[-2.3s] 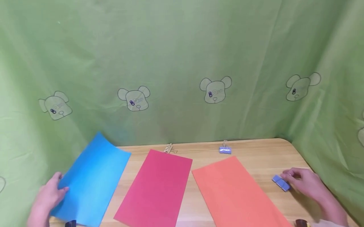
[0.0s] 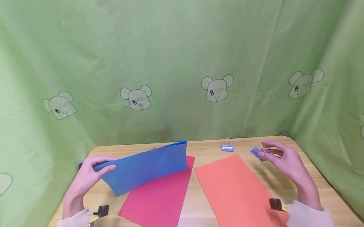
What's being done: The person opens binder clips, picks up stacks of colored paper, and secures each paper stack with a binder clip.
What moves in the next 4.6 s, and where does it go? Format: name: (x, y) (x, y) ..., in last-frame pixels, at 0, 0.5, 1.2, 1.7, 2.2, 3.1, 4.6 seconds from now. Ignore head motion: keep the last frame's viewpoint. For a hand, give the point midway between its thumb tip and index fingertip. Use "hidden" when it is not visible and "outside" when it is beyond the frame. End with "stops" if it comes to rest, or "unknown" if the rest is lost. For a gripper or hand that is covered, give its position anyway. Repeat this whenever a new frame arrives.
blue paper stack: hidden (145, 167) (144, 173) (145, 173) (149, 158) (153, 155) (155, 154)
blue binder clip: hidden (259, 154) (252, 153) (252, 153) (253, 153) (249, 156) (248, 150)

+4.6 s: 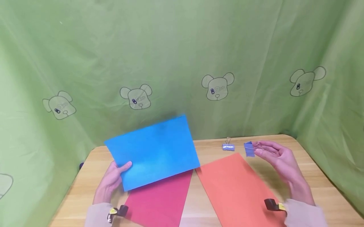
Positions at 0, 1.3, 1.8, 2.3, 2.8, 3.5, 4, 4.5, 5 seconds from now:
blue paper stack: (155, 153) (162, 156) (166, 158) (169, 158) (173, 159) (175, 160) (177, 160) stops
blue binder clip: (250, 149) (234, 145) (227, 148) (222, 150) (219, 151) (218, 152) stops
left hand: (140, 159) (147, 160) (150, 161) (152, 161) (156, 161) (158, 161) (160, 162) stops
right hand: (264, 147) (251, 144) (243, 146) (237, 148) (234, 149) (233, 149) stops

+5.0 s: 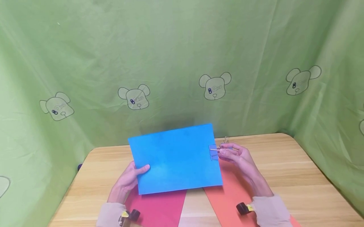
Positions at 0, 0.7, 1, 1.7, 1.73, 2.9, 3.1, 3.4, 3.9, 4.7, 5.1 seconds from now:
blue paper stack: (177, 160) (179, 162) (181, 164) (189, 174) (190, 174) (196, 190) (195, 190) (194, 191) (187, 188) (144, 172) (120, 171)
blue binder clip: (214, 153) (214, 152) (216, 152) (219, 150) (219, 150) (211, 160) (208, 160) (208, 161) (201, 155) (148, 130) (124, 131)
left hand: (160, 162) (161, 163) (162, 163) (164, 169) (164, 170) (188, 175) (188, 174) (188, 171) (181, 166) (132, 151) (108, 153)
right hand: (229, 148) (230, 147) (231, 146) (233, 142) (233, 141) (220, 147) (217, 149) (217, 149) (224, 144) (221, 145) (207, 145)

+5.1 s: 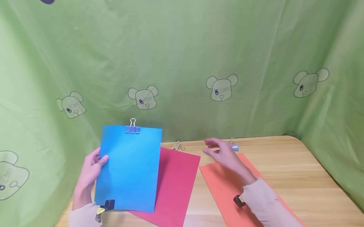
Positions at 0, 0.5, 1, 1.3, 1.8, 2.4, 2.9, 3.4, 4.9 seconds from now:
blue paper stack: (129, 168) (112, 175) (110, 179) (113, 180) (113, 181) (114, 182) (110, 184) stops
blue binder clip: (133, 129) (116, 139) (114, 145) (117, 149) (120, 153) stops
pale yellow binder clip: (177, 146) (177, 146) (177, 146) (177, 146) (175, 146) (175, 145) (178, 145) (186, 144) (215, 166)
left hand: (118, 150) (98, 158) (98, 162) (102, 164) (105, 167) (106, 168) (107, 167) (108, 165) (146, 156)
right hand: (213, 145) (199, 144) (192, 142) (189, 142) (187, 141) (188, 142) (192, 142) (196, 137) (221, 159)

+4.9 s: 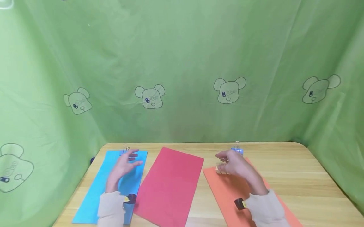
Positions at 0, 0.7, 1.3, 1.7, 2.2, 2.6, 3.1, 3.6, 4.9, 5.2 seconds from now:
red paper stack: (171, 186) (171, 186) (172, 186) (172, 185) (173, 181) (172, 172) (171, 155) (167, 140) (168, 163) (170, 165)
pale yellow binder clip: (220, 169) (227, 173) (230, 174) (230, 174) (231, 174) (231, 174) (232, 174) (232, 172) (236, 171) (237, 171)
left hand: (150, 156) (169, 170) (168, 173) (167, 170) (169, 164) (166, 156) (161, 143) (159, 139) (166, 162) (160, 162)
right hand: (225, 162) (234, 169) (239, 169) (239, 171) (241, 171) (241, 171) (243, 172) (241, 167) (245, 169) (245, 169)

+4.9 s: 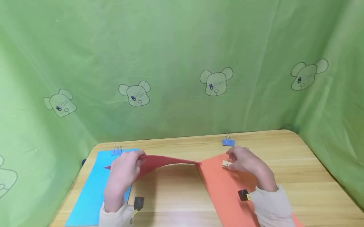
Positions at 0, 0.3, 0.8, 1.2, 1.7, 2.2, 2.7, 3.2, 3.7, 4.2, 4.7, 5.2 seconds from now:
red paper stack: (156, 161) (158, 163) (157, 162) (157, 162) (161, 154) (164, 155) (168, 154) (165, 148) (166, 143) (167, 143) (169, 154) (167, 139)
left hand: (154, 160) (148, 160) (142, 162) (139, 158) (139, 148) (146, 152) (150, 149) (149, 148) (152, 144) (155, 149) stops

